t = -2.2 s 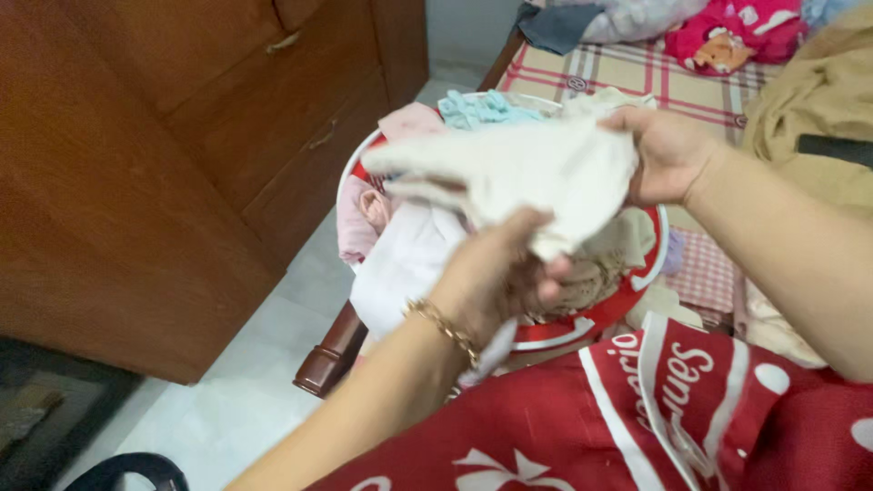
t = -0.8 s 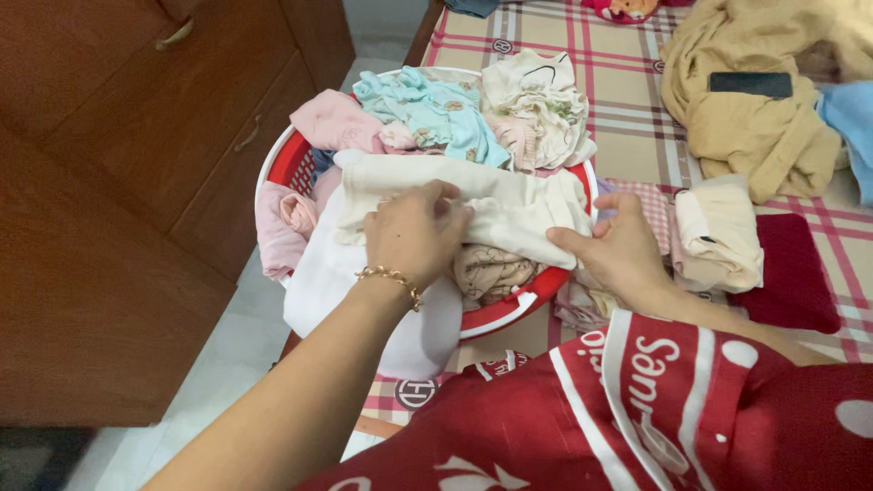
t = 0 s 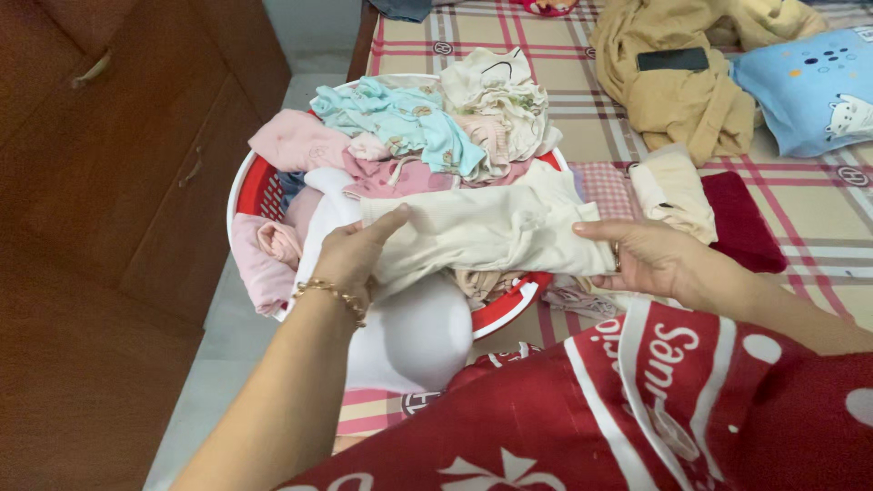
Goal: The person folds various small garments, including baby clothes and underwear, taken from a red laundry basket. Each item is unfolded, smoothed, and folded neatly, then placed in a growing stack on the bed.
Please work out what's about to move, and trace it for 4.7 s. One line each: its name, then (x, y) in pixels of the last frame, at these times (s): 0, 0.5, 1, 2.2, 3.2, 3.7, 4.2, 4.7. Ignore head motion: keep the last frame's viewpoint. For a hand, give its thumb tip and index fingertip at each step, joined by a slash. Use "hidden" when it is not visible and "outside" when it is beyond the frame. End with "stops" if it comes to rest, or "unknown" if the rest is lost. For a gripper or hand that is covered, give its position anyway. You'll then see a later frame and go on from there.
white baby pants: (484, 232) (490, 163) (605, 194) (569, 260) (581, 253) (583, 267) stops
small cream garment: (630, 300) (630, 300) hidden (589, 251) (678, 233) stops
light blue bear-print shirt: (426, 136) (426, 136) (426, 136) (426, 136) hidden hidden (497, 109) (710, 113)
left hand: (405, 213)/(399, 227) (471, 142)/(489, 142) (617, 228)/(598, 214) (577, 278)/(562, 267) (567, 259)/(541, 257) (584, 247)/(541, 244) (484, 140)/(432, 122) (615, 149)/(618, 158)
right hand: (582, 231)/(573, 229) (512, 157)/(524, 121) (610, 244)/(647, 161) (595, 261)/(604, 258) (696, 234)/(696, 233) (641, 270)/(637, 277) (664, 238)/(653, 244) (625, 111)/(566, 141)

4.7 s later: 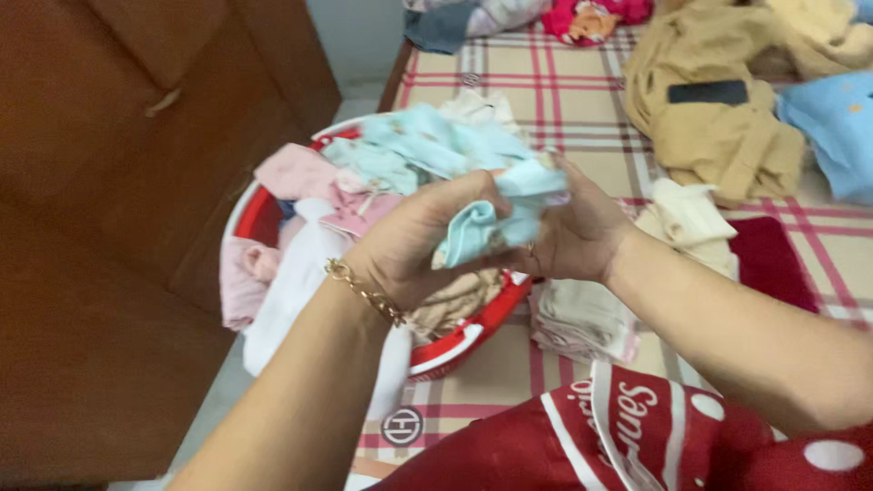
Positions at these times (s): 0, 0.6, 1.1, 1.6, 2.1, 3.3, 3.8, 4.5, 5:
light blue bear-print shirt: (477, 177) (471, 220) (507, 189) (434, 155) (355, 58) (361, 165) (363, 175) (410, 167) (355, 129)
left hand: (495, 196)/(515, 203) (278, 324)/(261, 280) (499, 186)/(478, 147) (333, 72)/(327, 75) outside outside (319, 16)/outside (404, 106)/(382, 110) (340, 168)/(332, 177)
right hand: (549, 151)/(492, 181) (516, 173)/(502, 191) (517, 189)/(477, 165) (531, 58)/(525, 48) outside outside outside outside outside

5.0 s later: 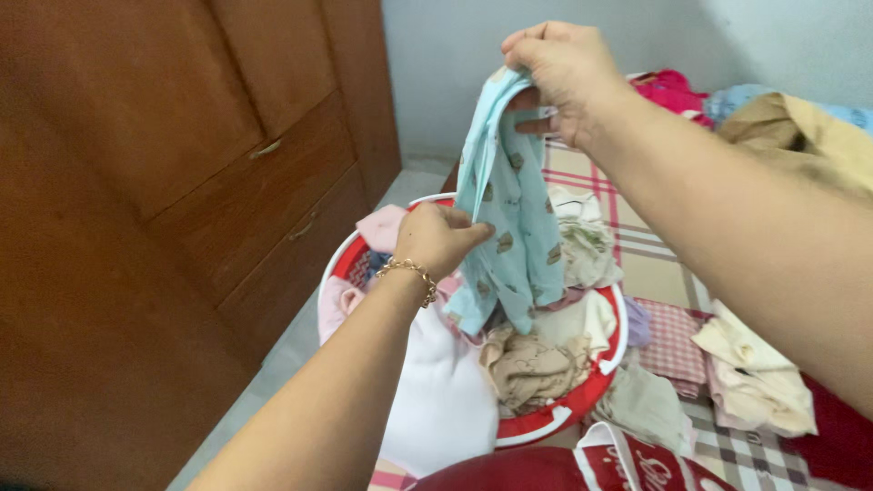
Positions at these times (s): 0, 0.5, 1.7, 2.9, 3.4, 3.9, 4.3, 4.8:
light blue bear-print shirt: (507, 205) (300, 203) (496, 283) (562, 369) (532, 367) (584, 399) stops
light blue bear-print pants: (490, 253) (490, 253) (490, 253) (490, 253) (490, 253) (472, 245) (476, 310) (529, 285)
left hand: (485, 232)/(470, 237) (320, 255)/(303, 240) (409, 248)/(413, 231) (490, 307)/(495, 345) (500, 344)/(469, 325) (446, 289)/(446, 293) (463, 246)/(479, 248) (508, 248)/(524, 240)
right hand: (512, 63)/(511, 52) (469, 90)/(462, 73) (615, 300)/(615, 312) (590, 293)/(584, 290) (547, 273)/(544, 268) (505, 216)/(500, 222) (512, 269)/(489, 304) (611, 205)/(584, 212)

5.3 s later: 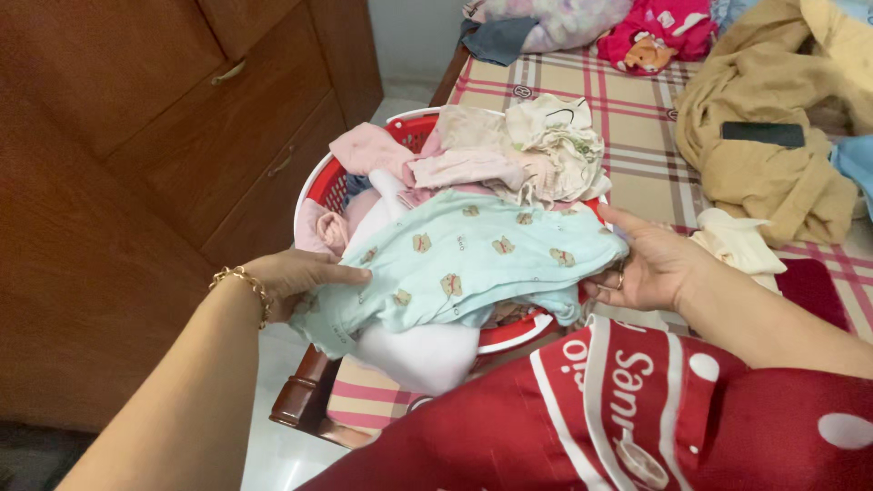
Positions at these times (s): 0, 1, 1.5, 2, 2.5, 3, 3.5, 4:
light blue bear-print shirt: (546, 303) (546, 303) (525, 309) (490, 262) (364, 126) (455, 171) (570, 217) (714, 220)
light blue bear-print pants: (464, 259) (465, 261) (464, 263) (448, 241) (372, 64) (433, 115) (545, 168) (725, 185)
left hand: (372, 270)/(369, 282) (454, 303)/(432, 245) (486, 321)/(448, 245) (480, 298)/(448, 227) (413, 173)/(400, 155) (363, 91)/(414, 66) (507, 129)/(547, 118) (682, 134)/(688, 173)
right hand: (606, 205)/(589, 225) (562, 251)/(578, 268) (565, 245)/(558, 244) (526, 194)/(507, 202) (404, 4)/(382, 8) (488, 106)/(473, 98) (625, 181)/(589, 182) (795, 168)/(759, 156)

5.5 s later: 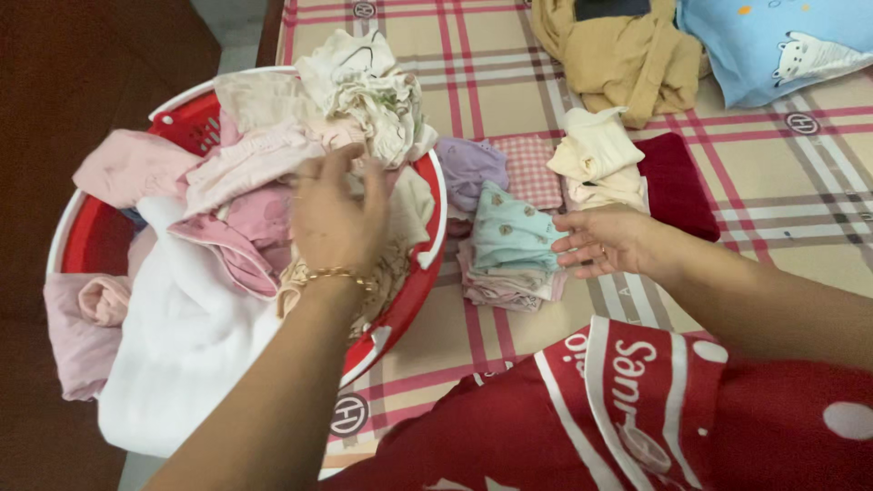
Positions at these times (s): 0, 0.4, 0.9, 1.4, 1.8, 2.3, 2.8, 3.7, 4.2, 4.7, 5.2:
pale pink bunny shorts: (252, 164) (261, 182) (248, 274) (309, 311) (328, 306) (317, 285) (472, 227) (486, 268) stops
white and peach romper: (362, 134) (362, 134) (362, 134) (362, 134) (362, 134) (362, 134) (362, 134) (362, 134) (301, 177) (218, 166) (116, 196)
dusty pink patterned garment: (245, 229) (245, 229) (245, 229) (245, 229) (245, 229) (245, 229) (245, 229) (211, 249) (196, 305) outside outside
left hand: (375, 170)/(350, 146) (253, 189)/(215, 165) (269, 253)/(233, 212) (213, 348)/(228, 309) (209, 316)/(243, 302) (245, 225)/(321, 232) (518, 301)/(504, 260) (274, 221)/(169, 207) (241, 279)/(240, 274) (95, 276)/(101, 231) (134, 227)/(139, 155)
right hand: (560, 219)/(558, 230) (452, 200)/(454, 206) (286, 258)/(275, 228) (414, 253)/(404, 216) (408, 235)/(416, 227) (279, 276)/(275, 227) (497, 218)/(486, 224) (503, 239)/(494, 245) (358, 178)/(362, 177) (183, 135)/(229, 151) (112, 130)/(107, 138)

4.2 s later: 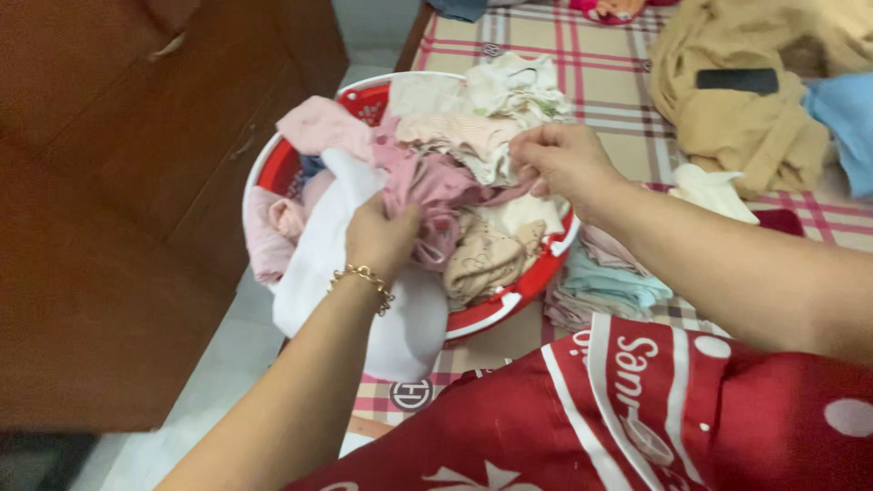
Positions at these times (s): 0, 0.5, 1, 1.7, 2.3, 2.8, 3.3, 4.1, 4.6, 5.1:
white and peach romper: (471, 143) (427, 116) (420, 99) (471, 193) (441, 184) (443, 188) (426, 152) (464, 251) (432, 198) (436, 196)
dusty pink patterned garment: (426, 198) (422, 273) stops
left hand: (416, 209)/(405, 210) (380, 156)/(369, 135) (441, 117)/(422, 84) (313, 171)/(338, 157) (198, 182)/(244, 192) (282, 234)/(274, 220) (164, 127)/(222, 132) (263, 335)/(271, 330) (277, 222)/(286, 239) (336, 225)/(326, 243)
right hand: (520, 150)/(518, 152) (423, 85)/(439, 107) (464, 47)/(431, 61) (635, 91)/(607, 102) (605, 74)/(593, 93) (611, 183)/(613, 187) (687, 101)/(667, 104) (700, 203)/(682, 207) (627, 147)/(618, 153) (575, 141)/(591, 111)

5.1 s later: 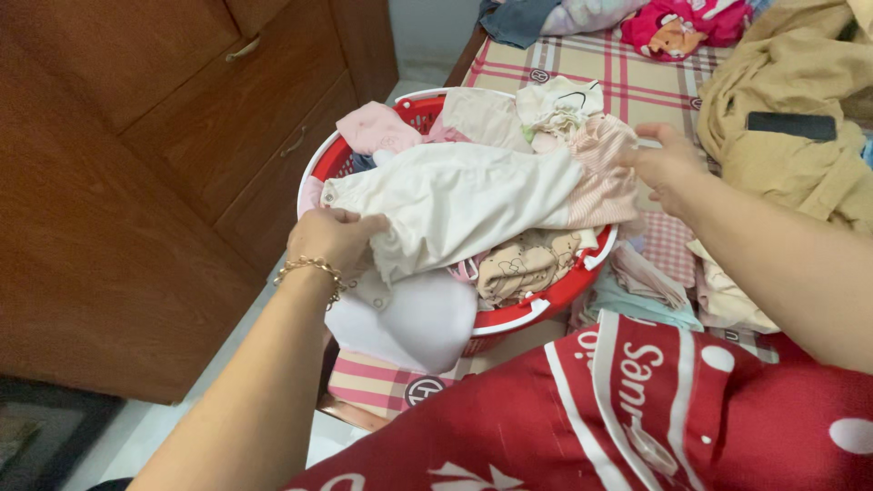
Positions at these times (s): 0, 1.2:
left hand: (384, 219)/(370, 235) (288, 182)/(305, 175)
right hand: (616, 164)/(634, 138) (646, 139)/(647, 121)

